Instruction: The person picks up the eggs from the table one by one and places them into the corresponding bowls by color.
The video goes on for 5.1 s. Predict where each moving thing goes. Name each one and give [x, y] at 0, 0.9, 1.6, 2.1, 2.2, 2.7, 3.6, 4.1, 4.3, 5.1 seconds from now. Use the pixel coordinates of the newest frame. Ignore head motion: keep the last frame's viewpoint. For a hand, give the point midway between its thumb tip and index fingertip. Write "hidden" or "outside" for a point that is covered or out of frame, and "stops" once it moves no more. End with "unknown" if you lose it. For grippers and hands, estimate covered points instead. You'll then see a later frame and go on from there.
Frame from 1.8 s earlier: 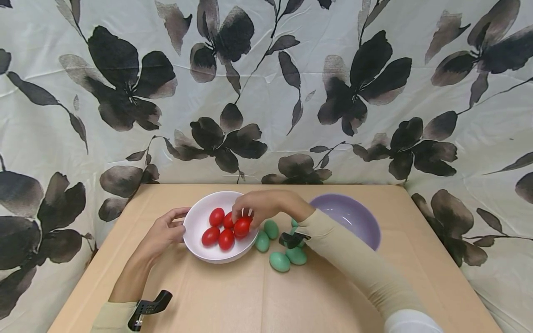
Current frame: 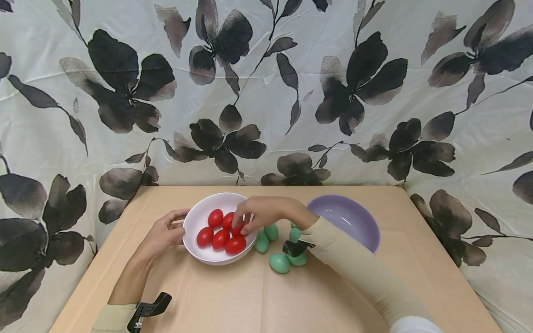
left hand: [184, 221] [187, 206] [209, 198] [228, 200] [232, 201] [246, 205] [270, 207] [283, 211] [288, 213] [296, 214]
right hand: [237, 233] [276, 204] [314, 194] [341, 200] [345, 202] [362, 209] stops

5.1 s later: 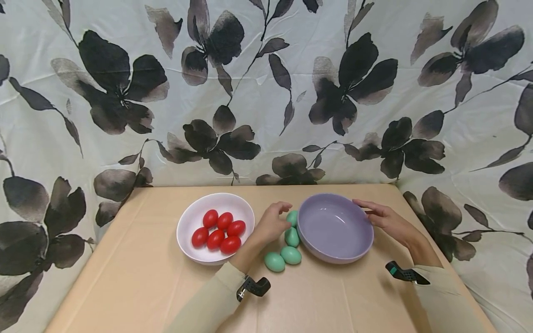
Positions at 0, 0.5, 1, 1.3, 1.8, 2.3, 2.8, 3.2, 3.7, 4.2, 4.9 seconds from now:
mint green egg: [292, 218] [292, 218] [292, 218] [293, 217] [294, 217] [292, 216] [289, 211] [288, 206] [291, 205] [299, 208] [309, 215]
left hand: [290, 214] [292, 215] [294, 214] [295, 214] [295, 216] [293, 214] [289, 208] [288, 203] [293, 204] [300, 207] [311, 215]

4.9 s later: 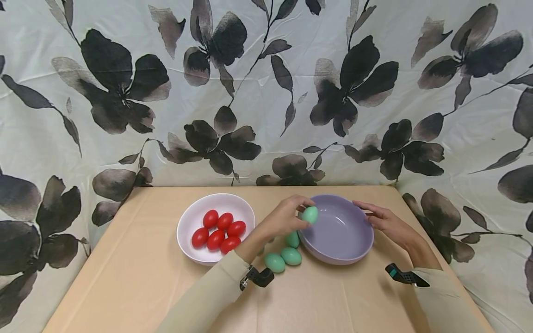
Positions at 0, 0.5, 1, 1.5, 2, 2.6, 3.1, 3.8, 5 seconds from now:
mint green egg: [310, 216] [317, 221] [323, 224] [328, 228] [330, 233] [328, 233] stops
left hand: [311, 216] [319, 221] [326, 225] [330, 228] [332, 234] [331, 233] [321, 214] [291, 213] [274, 228]

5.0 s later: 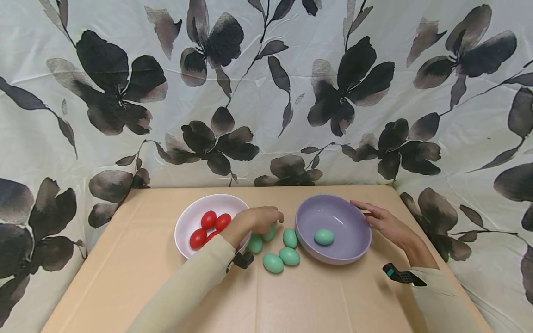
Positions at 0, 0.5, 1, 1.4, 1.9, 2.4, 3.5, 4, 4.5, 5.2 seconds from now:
mint green egg: [268, 232] [272, 234] [277, 222] [281, 218] [288, 212] [297, 212] [315, 219] [321, 225] [326, 229] [328, 237]
left hand: [273, 228] [271, 234] [276, 221] [282, 218] [290, 213] [300, 212] [318, 220] [324, 224] [328, 229] [331, 239]

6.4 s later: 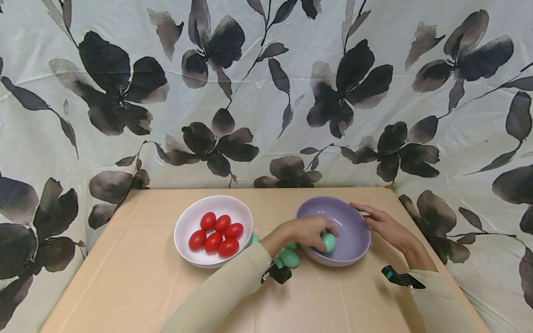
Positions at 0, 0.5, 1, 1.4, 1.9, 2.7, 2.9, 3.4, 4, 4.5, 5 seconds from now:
left hand: [331, 244] [327, 240] [326, 240] [324, 238] [316, 225] [287, 217] [283, 222] [279, 231] [284, 227] [288, 231] [292, 237]

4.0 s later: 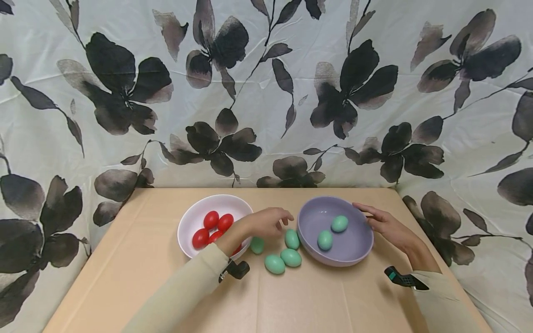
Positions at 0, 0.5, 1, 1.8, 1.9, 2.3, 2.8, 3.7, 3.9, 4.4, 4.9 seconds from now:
mint green egg: [292, 239] [292, 239] [294, 239] [290, 233] [289, 231] [285, 227] [284, 222] [296, 222] [298, 221] [310, 215] [316, 209]
left hand: [286, 228] [290, 231] [294, 238] [291, 233] [291, 233] [289, 226] [289, 221] [299, 220] [302, 220] [310, 215] [315, 211]

